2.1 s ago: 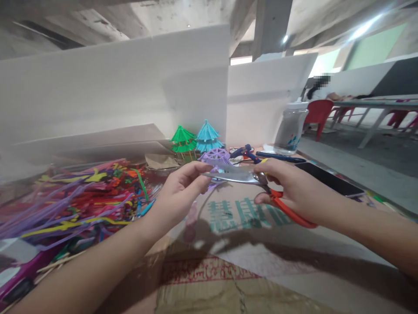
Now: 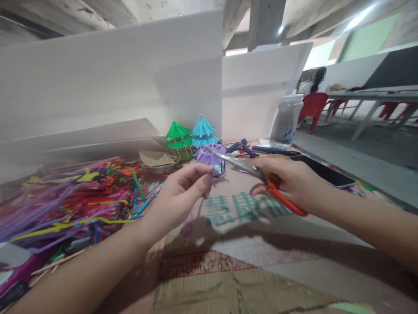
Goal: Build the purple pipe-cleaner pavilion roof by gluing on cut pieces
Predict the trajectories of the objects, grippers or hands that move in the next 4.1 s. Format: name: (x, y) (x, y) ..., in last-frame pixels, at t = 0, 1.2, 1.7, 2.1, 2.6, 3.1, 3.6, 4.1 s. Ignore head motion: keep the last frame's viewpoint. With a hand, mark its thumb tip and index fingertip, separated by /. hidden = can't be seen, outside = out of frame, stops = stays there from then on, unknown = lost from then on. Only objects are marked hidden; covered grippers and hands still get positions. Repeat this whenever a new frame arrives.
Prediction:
scissors with red and yellow handles: (263, 174) (265, 163) (252, 180) (253, 180) (253, 182) (257, 180) (280, 161) (278, 168)
long purple pipe cleaner: (220, 174) (218, 193) (218, 200) (218, 200) (218, 200) (221, 190) (238, 191) (252, 173)
left hand: (217, 176)/(216, 178) (204, 173)/(210, 170) (206, 182)/(212, 191) (208, 181)/(211, 192) (209, 181)/(212, 193) (213, 180)/(216, 186) (207, 173)/(209, 176) (210, 175)/(209, 176)
right hand: (247, 191)/(248, 172) (254, 177)/(252, 155) (244, 198)/(240, 174) (245, 199)/(241, 177) (246, 202)/(240, 178) (245, 197)/(242, 175) (271, 168)/(270, 159) unknown

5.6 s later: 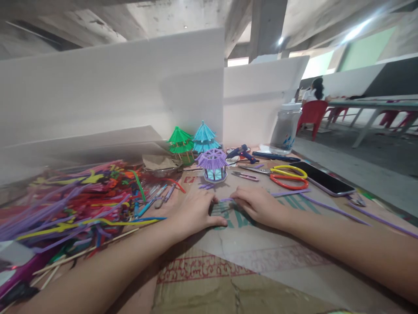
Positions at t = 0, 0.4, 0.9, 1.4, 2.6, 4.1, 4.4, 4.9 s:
long purple pipe cleaner: (269, 196) (271, 196) (275, 194) (275, 198) (274, 200) (275, 200) (278, 199) (277, 196)
left hand: (227, 225)/(218, 205) (229, 216)/(221, 204) (219, 193)/(221, 196) (222, 200)/(227, 200) (215, 204)/(213, 212) (214, 203)/(214, 209) (217, 200)/(220, 187) (219, 201)/(222, 194)
right hand: (235, 201)/(231, 203) (233, 204)/(234, 205) (236, 194)/(237, 199) (236, 196)/(229, 196) (232, 202)/(222, 198) (233, 203)/(222, 197) (234, 196)/(223, 193) (239, 191)/(231, 190)

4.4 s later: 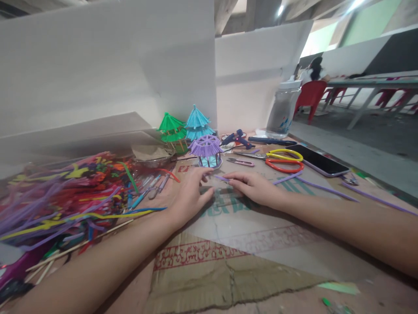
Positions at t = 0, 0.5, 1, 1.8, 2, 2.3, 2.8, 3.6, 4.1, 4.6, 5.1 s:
left hand: (212, 187)/(215, 174) (214, 188)/(217, 181) (217, 187)/(218, 188) (220, 190)/(222, 183) (221, 190)/(222, 185) (219, 188)/(222, 185) (221, 188)/(224, 185) (221, 189)/(223, 187) (222, 189)/(223, 187) (222, 190)/(223, 187) (219, 185)/(217, 192)
right hand: (229, 182)/(218, 180) (234, 177)/(225, 177) (230, 184)/(225, 186) (231, 185)/(219, 182) (232, 184)/(220, 182) (231, 185)/(220, 184) (231, 184)/(219, 184) (235, 185)/(216, 184) (235, 186)/(216, 185) (231, 185)/(216, 184) (228, 188)/(220, 187)

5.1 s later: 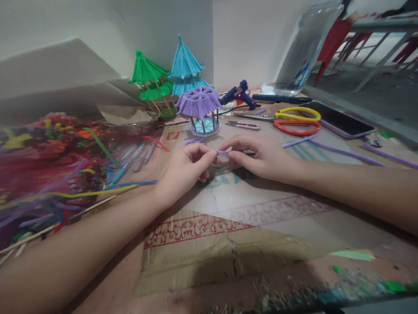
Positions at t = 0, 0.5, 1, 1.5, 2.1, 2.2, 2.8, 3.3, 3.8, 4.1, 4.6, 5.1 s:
long purple pipe cleaner: (283, 147) (287, 147) (286, 146) (278, 140) (227, 129) (219, 105) (224, 88) (300, 45) (221, 48) (210, 64) (215, 55) (237, 76)
short purple pipe-cleaner piece: hidden hidden hidden (200, 141) (200, 140) (200, 139) (205, 136) (210, 137) (221, 148) (221, 147) (223, 149) (225, 153)
left hand: (219, 152)/(215, 161) (218, 151)/(215, 161) (215, 147)/(214, 158) (198, 148)/(197, 146) (198, 143)/(199, 144) (198, 142)/(198, 146) (201, 140)/(206, 134) (210, 139)/(208, 147) (220, 149)/(217, 149) (218, 150)/(218, 152) (223, 151)/(223, 154) (226, 156)/(228, 150)
right hand: (229, 155)/(219, 154) (231, 158)/(231, 160) (230, 156)/(230, 159) (231, 152)/(224, 157) (224, 160)/(219, 161) (225, 163)/(221, 164) (234, 133)/(230, 120) (234, 130)/(238, 131) (228, 140)/(231, 142) (226, 143)/(228, 148) (223, 148)/(225, 148) (224, 142)/(229, 144)

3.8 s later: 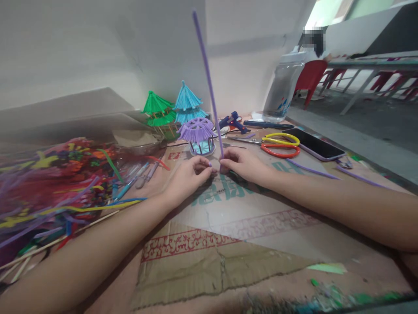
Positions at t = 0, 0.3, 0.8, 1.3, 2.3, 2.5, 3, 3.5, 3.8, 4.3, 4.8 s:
long purple pipe cleaner: (212, 96) (204, 105) (207, 101) (224, 115) (219, 114) (226, 117) (232, 111) (231, 114) (222, 104) (221, 109) (233, 101)
short purple pipe-cleaner piece: (214, 168) (214, 167) (215, 169) (217, 172) (217, 174) (220, 183) (222, 188) (216, 168) stops
left hand: (213, 169)/(210, 168) (212, 170)/(212, 171) (215, 171)/(216, 174) (218, 176)/(219, 170) (215, 177)/(216, 179) (209, 177)/(218, 173) (218, 188)/(223, 191) (216, 170)/(216, 173) (216, 170)/(216, 172) (218, 175)/(221, 175) (219, 174)/(220, 178)
right hand: (220, 161)/(222, 163) (218, 164)/(221, 168) (215, 169)/(217, 169) (216, 163)/(220, 165) (216, 165)/(221, 166) (215, 164)/(221, 167) (219, 159)/(222, 163) (218, 162)/(223, 166) (216, 166)/(221, 168) (215, 170)/(220, 169) (218, 167)/(222, 168)

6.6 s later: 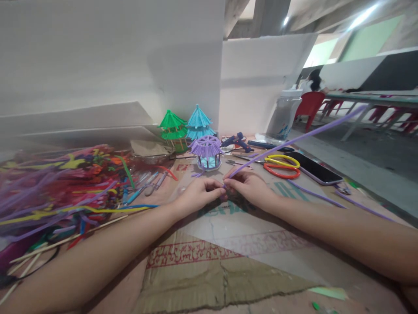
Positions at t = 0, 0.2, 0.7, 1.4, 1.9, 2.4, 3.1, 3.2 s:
long purple pipe cleaner: (284, 145) (248, 138) (219, 153) (212, 126) (212, 149) (209, 149) (215, 152) (214, 146)
left hand: (226, 191)/(227, 196) (225, 190)/(226, 195) (225, 185)/(223, 189) (224, 185)/(220, 189) (222, 181)/(219, 186) stops
right hand: (224, 180)/(224, 183) (224, 180)/(222, 181) (220, 183)/(220, 179) (218, 190)/(221, 198) (218, 193)/(222, 201) (220, 186)/(223, 195) stops

